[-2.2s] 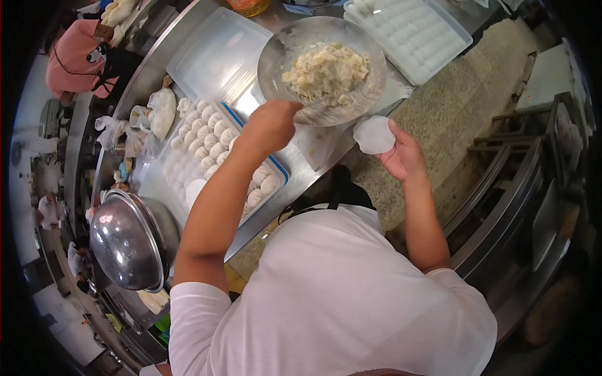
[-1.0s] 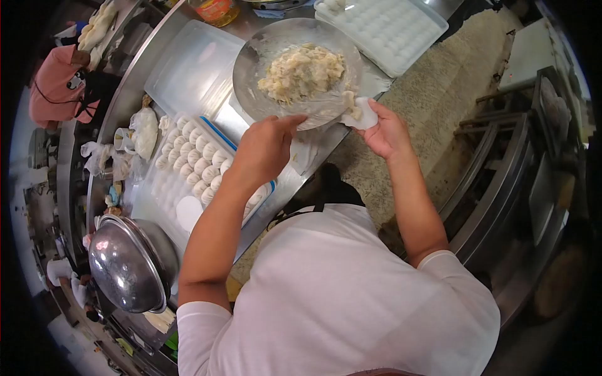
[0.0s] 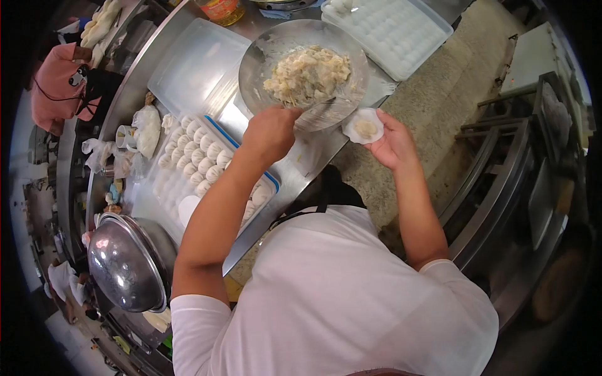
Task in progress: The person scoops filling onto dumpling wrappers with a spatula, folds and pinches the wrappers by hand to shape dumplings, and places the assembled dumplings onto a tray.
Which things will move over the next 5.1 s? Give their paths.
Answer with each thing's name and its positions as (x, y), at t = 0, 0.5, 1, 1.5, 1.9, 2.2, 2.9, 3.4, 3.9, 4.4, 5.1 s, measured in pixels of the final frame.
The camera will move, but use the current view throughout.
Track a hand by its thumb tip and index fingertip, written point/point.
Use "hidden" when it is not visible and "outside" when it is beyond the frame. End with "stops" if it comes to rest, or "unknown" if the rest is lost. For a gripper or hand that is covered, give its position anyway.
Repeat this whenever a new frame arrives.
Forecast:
flat metal spatula: (315, 106) (306, 117) (276, 109) (282, 122) (305, 140) (314, 141) (283, 110) (242, 126) stops
round white dumpling wrapper: (363, 126) (359, 131) (358, 133) (351, 137) (339, 140) (343, 143) (320, 140) (239, 164) (177, 238) (178, 243) (178, 251)
left hand: (282, 116)/(296, 105) (273, 133)/(286, 121) (247, 129)/(264, 111) (240, 137)/(259, 121) (269, 153)/(285, 142) (270, 160)/(289, 145) (271, 119)/(272, 103) (214, 183)/(224, 152) (195, 245)/(171, 215) (197, 241)/(179, 222) (202, 249)/(179, 232)
right hand: (379, 107)/(362, 108) (374, 110)/(356, 110) (371, 113)/(356, 114) (365, 116)/(348, 116) (354, 118)/(336, 119) (360, 119)/(339, 120) (335, 118)/(317, 117) (260, 176)/(246, 142) (196, 244)/(175, 196) (193, 238)/(182, 222) (187, 243)/(180, 237)

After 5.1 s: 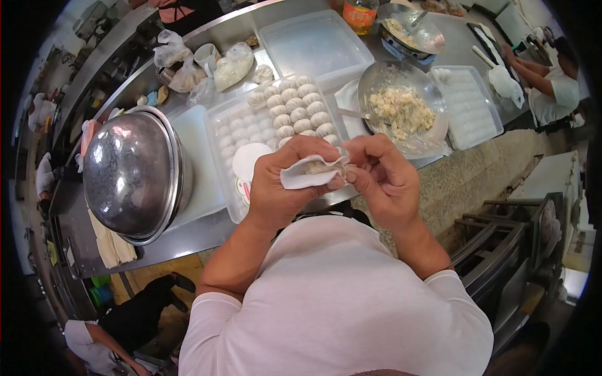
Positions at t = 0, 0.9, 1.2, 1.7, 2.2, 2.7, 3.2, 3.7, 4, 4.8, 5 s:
flat metal spatula: (358, 115) (358, 115) (358, 115) (358, 115) (358, 115) (358, 115) (358, 115) (358, 115) (369, 116) (393, 121) (359, 115)
round white dumpling wrapper: (314, 171) (329, 164) (332, 164) (336, 167) (342, 164) (347, 158) (361, 145) (399, 130) (427, 127) (451, 142) (444, 141)
left hand: (341, 182)/(334, 154) (340, 175)/(337, 149) (340, 175)/(336, 149) (340, 176)/(335, 154) (342, 170)/(341, 156) (340, 160)/(339, 147) (354, 150)/(351, 139) (386, 143)/(382, 136) (416, 135)/(410, 131) (411, 116)/(405, 110) (434, 131)/(439, 140)
right hand: (355, 164)/(351, 155) (352, 173)/(351, 163) (349, 173)/(349, 159) (354, 169)/(353, 159) (358, 168)/(359, 161) (359, 161)/(358, 155) (366, 151)/(366, 141) (398, 141)/(398, 135) (426, 135)/(426, 132) (449, 145)/(450, 137) (442, 146)/(444, 136)

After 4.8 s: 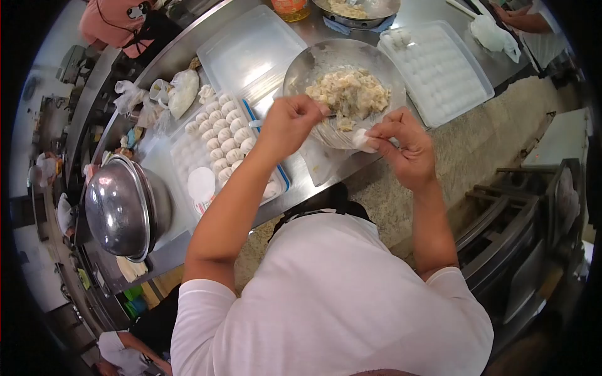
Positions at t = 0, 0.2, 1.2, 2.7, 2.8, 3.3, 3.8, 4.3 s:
flat metal spatula: (328, 114) (288, 117) (288, 117) (288, 117) (288, 117) (288, 117) (288, 117) (296, 119)
round white dumpling wrapper: (364, 140) (343, 144) (223, 181) (196, 133) stops
round white dumpling wrapper: (201, 184) (201, 184) (201, 184) (201, 184) (201, 184) (202, 184) (248, 178) (323, 169)
left hand: (324, 112)/(319, 105) (339, 131)/(352, 138) (214, 191)/(218, 167) (196, 140)/(192, 127) (196, 136)/(188, 126) (194, 172)/(189, 165) (193, 174)/(188, 170) (265, 127)/(272, 115)
right hand: (372, 141)/(371, 131) (354, 146)/(352, 135) (221, 173)/(236, 184) (225, 161)/(232, 166) (220, 164)/(228, 167) (188, 180)/(193, 173) (208, 171)/(211, 175) (336, 154)/(317, 149)

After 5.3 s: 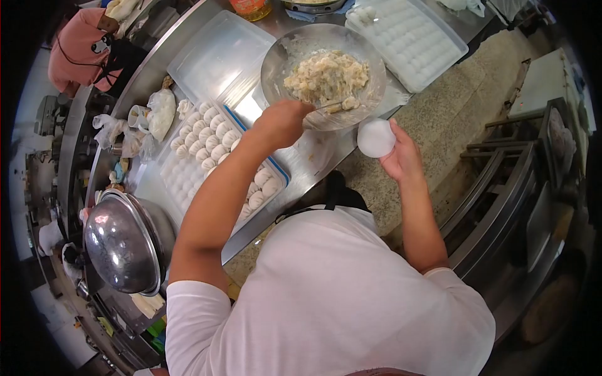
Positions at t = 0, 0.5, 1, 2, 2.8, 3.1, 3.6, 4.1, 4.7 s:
flat metal spatula: (324, 107) (355, 131) (353, 147) hidden (293, 110) stops
round white dumpling wrapper: (376, 137) (377, 127) (373, 137) (299, 144) (184, 248) (188, 250) (190, 266) (186, 254) (184, 246)
left hand: (295, 115)/(311, 106) (319, 150)/(338, 135) (309, 154)/(331, 142) (276, 127)/(285, 126) (219, 250)/(192, 223) (216, 255)/(191, 231) (224, 265)/(199, 244) (211, 259)/(186, 238) (205, 246)/(183, 229)
right hand: (394, 118)/(380, 117) (393, 110)/(379, 107) (395, 115)/(369, 117) (310, 157)/(301, 123) (219, 252)/(202, 205) (229, 244)/(216, 218) (208, 254)/(201, 248) (217, 248)/(204, 243) (208, 242)/(201, 236)

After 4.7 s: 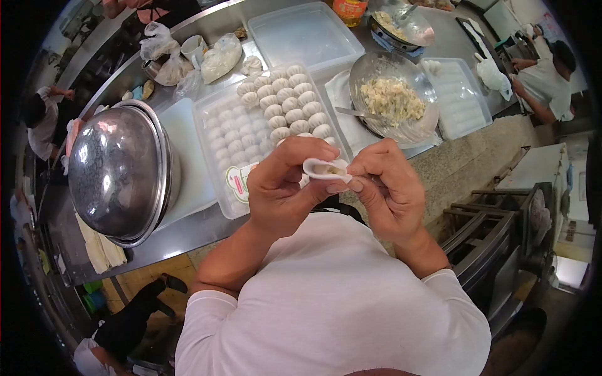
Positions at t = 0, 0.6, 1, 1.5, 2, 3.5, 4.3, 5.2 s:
round white dumpling wrapper: (326, 171) (330, 164) (353, 170) (366, 173) (314, 150) (238, 126) (254, 108) (253, 109)
left hand: (338, 183)/(330, 153) (336, 177)/(338, 154) (358, 179)/(358, 159) (362, 173)/(364, 165) (308, 152)/(306, 148) (240, 130)/(234, 117) (252, 109)/(244, 89) (248, 133)/(248, 127)
right hand: (352, 177)/(352, 166) (351, 165)/(353, 154) (376, 174)/(380, 166) (377, 184)/(382, 177) (321, 155)/(323, 147) (273, 107)/(277, 110) (267, 96)/(267, 92) (340, 119)/(335, 109)

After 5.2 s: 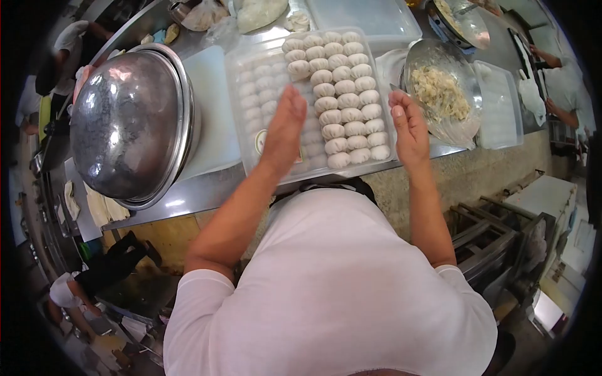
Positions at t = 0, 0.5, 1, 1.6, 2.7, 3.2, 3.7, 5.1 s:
left hand: (294, 98)/(290, 89) (333, 96)/(311, 82) (282, 43)/(269, 39) (469, 199)/(482, 142) (393, 178)/(396, 162) (307, 122)/(316, 111) (317, 114)/(314, 101) (379, 182)/(384, 173)
right hand: (399, 105)/(392, 92) (386, 112)/(379, 98) (401, 110)/(398, 95) (498, 126)/(469, 97) (449, 137)/(436, 135) (433, 134)/(421, 131) (415, 129)/(404, 126) (393, 133)/(385, 133)

